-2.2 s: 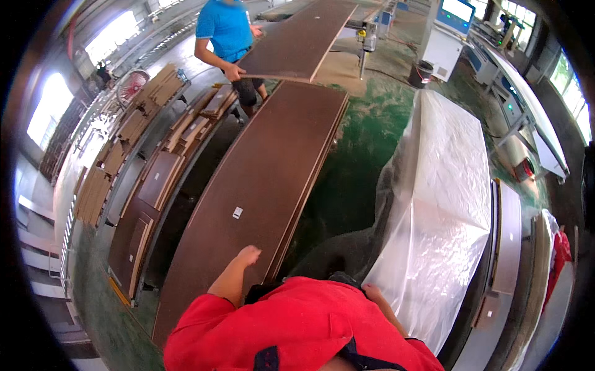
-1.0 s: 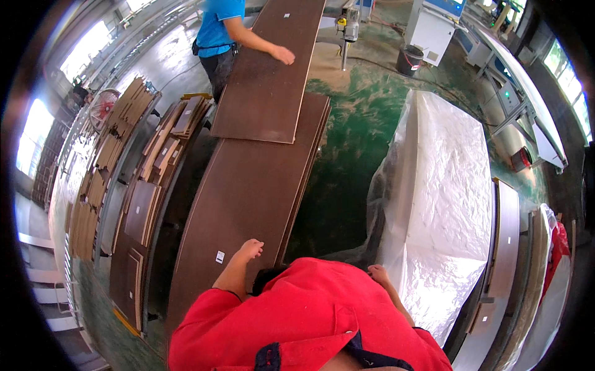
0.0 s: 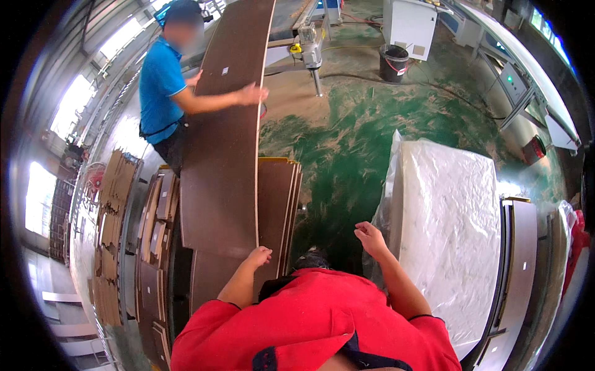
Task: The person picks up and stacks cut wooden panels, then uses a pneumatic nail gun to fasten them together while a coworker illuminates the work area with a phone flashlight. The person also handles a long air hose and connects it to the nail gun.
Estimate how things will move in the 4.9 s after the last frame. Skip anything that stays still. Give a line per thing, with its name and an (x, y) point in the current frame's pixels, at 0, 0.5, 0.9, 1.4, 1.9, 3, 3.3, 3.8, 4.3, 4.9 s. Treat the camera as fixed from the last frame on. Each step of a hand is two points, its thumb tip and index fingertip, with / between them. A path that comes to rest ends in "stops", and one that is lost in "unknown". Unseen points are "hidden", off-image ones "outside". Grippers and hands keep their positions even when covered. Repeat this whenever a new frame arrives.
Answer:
left hand: (271, 250)/(270, 254) (321, 144)/(318, 147) (350, 95)/(348, 100) (349, 54)/(347, 59) (362, 11)/(362, 14) outside outside outside outside outside
right hand: (356, 231)/(358, 227) (381, 145)/(380, 146) (398, 104)/(397, 105) (372, 33)/(371, 34) (392, 33)/(393, 35) outside outside outside outside outside

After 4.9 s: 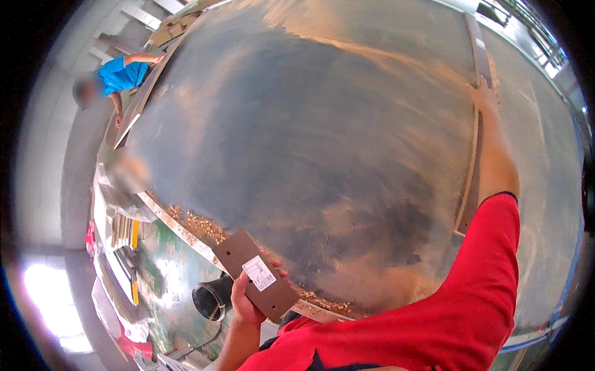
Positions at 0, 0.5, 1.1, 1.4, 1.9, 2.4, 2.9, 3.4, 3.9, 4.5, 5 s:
small brown panel with two holes and label: (257, 275) (249, 283) (236, 271) (264, 253) (294, 285) (305, 281) (299, 279) (295, 286) (320, 285) (285, 280) (185, 300)
long narrow brown strip with label: (481, 54) (477, 75) (435, 120) (330, 248) (324, 282) (321, 296) (316, 296) (328, 295) (330, 259) (284, 221) (153, 264)
medium brown plank with label: (471, 176) (471, 176) (471, 176) (471, 176) (471, 176) (471, 176) (471, 176) (471, 176) (471, 176) (445, 254) (413, 221)
left hand: (241, 272)/(263, 253) (237, 276)/(261, 258) (228, 251)/(253, 247) (260, 238)/(282, 231) (299, 272)/(316, 266) (313, 272)/(321, 255) (298, 263)/(314, 258) (280, 258)/(319, 259) (308, 254)/(336, 258) (267, 259)/(277, 246) (173, 292)/(175, 281)
right hand: (470, 84)/(481, 77) (464, 120)/(471, 111) (410, 151)/(437, 141) (338, 294)/(376, 277) (332, 318)/(366, 302) (330, 322)/(365, 307) (326, 322)/(360, 307) (328, 325)/(349, 294) (315, 324)/(350, 299) (433, 265)/(466, 251) (415, 234)/(415, 209)

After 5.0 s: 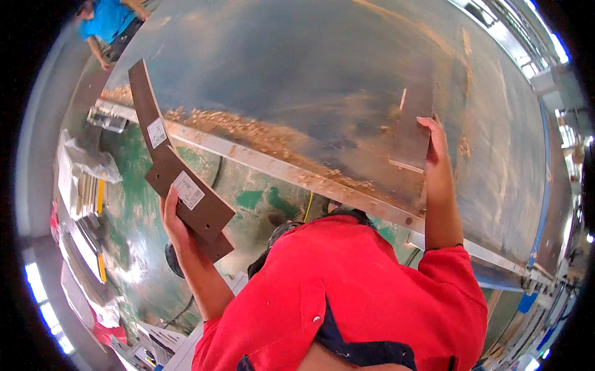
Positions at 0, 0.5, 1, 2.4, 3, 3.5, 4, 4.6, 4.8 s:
small brown panel with two holes and label: (190, 195) (155, 240) (159, 252) (121, 226) (103, 225) (86, 186) (77, 168) (76, 150) (75, 147)
long narrow brown strip with label: (160, 142) (126, 214) (131, 229) (105, 221) (94, 215) (82, 173) (74, 138) stops
medium brown plank with label: (416, 116) (326, 62) (338, 51) (151, 63) (103, 156) (98, 141) (95, 140) (94, 128) (95, 127)
left hand: (172, 190)/(174, 179) (141, 242)/(141, 233) (146, 252)/(147, 246) (115, 226)/(117, 223) (101, 223)/(102, 228) (84, 184)/(86, 183) (75, 165)/(79, 163) (73, 148)/(76, 146) (73, 145)/(76, 143)
right hand: (423, 117)/(418, 105) (335, 67)/(341, 54) (342, 56)/(348, 45) (158, 68)/(160, 52) (108, 155)/(108, 147) (102, 144)/(102, 136) (96, 145)/(97, 138) (95, 132)/(98, 125) (96, 131)/(98, 124)

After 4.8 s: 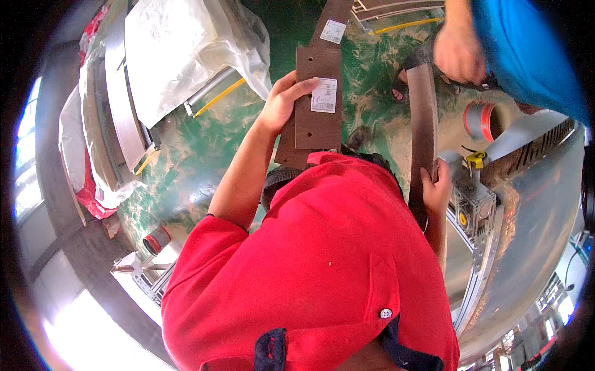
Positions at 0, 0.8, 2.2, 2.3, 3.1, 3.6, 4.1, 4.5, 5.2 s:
small brown panel with two holes and label: (318, 98) (262, 25) (277, 21) (277, 21) (280, 19) (251, 4) outside outside outside
long narrow brown strip with label: (330, 38) outside outside outside outside outside outside outside outside
medium brown plank with label: (424, 145) (405, 105) (412, 85) (412, 85) (409, 84) (396, 69) (404, 66) (417, 38) (443, 41)
left hand: (312, 81)/(320, 79) (258, 2)/outside outside outside outside outside outside outside outside
right hand: (425, 168)/(437, 158) (403, 137)/(422, 128) (413, 127)/(425, 116) (413, 127)/(425, 116) (409, 127)/(423, 116) (397, 110)/(412, 101) (404, 100)/(417, 92) (422, 65)/(433, 59) (445, 61)/(454, 58)

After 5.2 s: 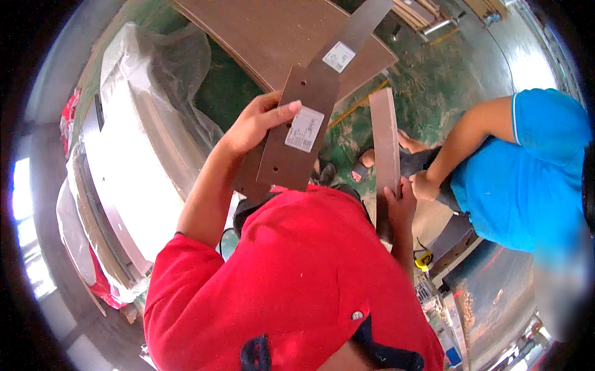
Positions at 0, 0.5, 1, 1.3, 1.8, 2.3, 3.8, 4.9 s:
small brown panel with two holes and label: (296, 128) (278, 39) (277, 6) outside outside outside outside outside
long narrow brown strip with label: (333, 65) (352, 39) (329, 27) (308, 39) (295, 36) (341, 13) outside outside
medium brown plank with label: (387, 160) (396, 114) (400, 55) (404, 32) (428, 34) (471, 43) (479, 27) (493, 37)
left hand: (298, 102)/(303, 106) (304, 47)/(312, 58) (294, 32)/(302, 37) (299, 35)/(300, 39) (316, 21)/(315, 28) (360, 4)/(359, 10) outside outside
right hand: (389, 187)/(399, 176) (397, 144)/(410, 133) (406, 75)/(417, 65) (409, 43)/(414, 37) (434, 36)/(434, 36) (479, 47)/(469, 43) (483, 27)/(480, 29) (498, 37)/(495, 40)

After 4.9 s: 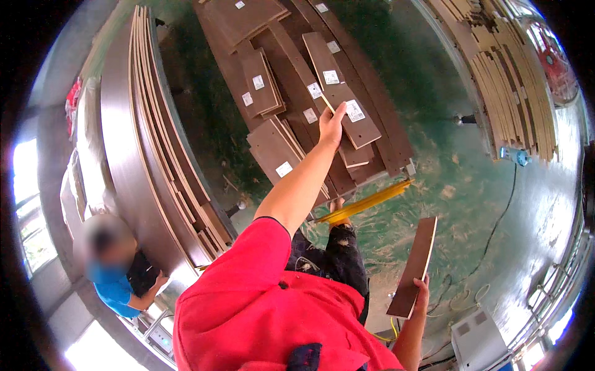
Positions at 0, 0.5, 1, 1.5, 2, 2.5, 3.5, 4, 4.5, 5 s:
small brown panel with two holes and label: (353, 116) (356, 122) (349, 132) (279, 162) (240, 134) (242, 108) (248, 100) stops
long narrow brown strip with label: (332, 82) (336, 92) (338, 92) (338, 92) (338, 92) (338, 92) (338, 92) (338, 92) (338, 92) hidden
medium brown plank with label: (415, 268) (408, 269) (408, 260) (389, 179) (322, 170) (306, 175) (265, 89) (258, 72) (267, 69) (305, 90)
left hand: (343, 106)/(343, 105) (350, 115)/(349, 116) (345, 132)/(339, 129) (270, 156)/(267, 157) (246, 134)/(245, 132) (247, 110)/(242, 109) (253, 147)/(253, 147) (245, 198)/(247, 198) (244, 190)/(247, 189) (240, 166)/(242, 165)
right hand: (416, 280)/(419, 269) (411, 281)/(412, 270) (410, 274)/(413, 263) (403, 194)/(394, 188) (328, 183)/(336, 174) (305, 193)/(317, 182) (264, 105)/(272, 91) (258, 86)/(262, 70) (269, 87)/(277, 68) (304, 114)/(315, 97)

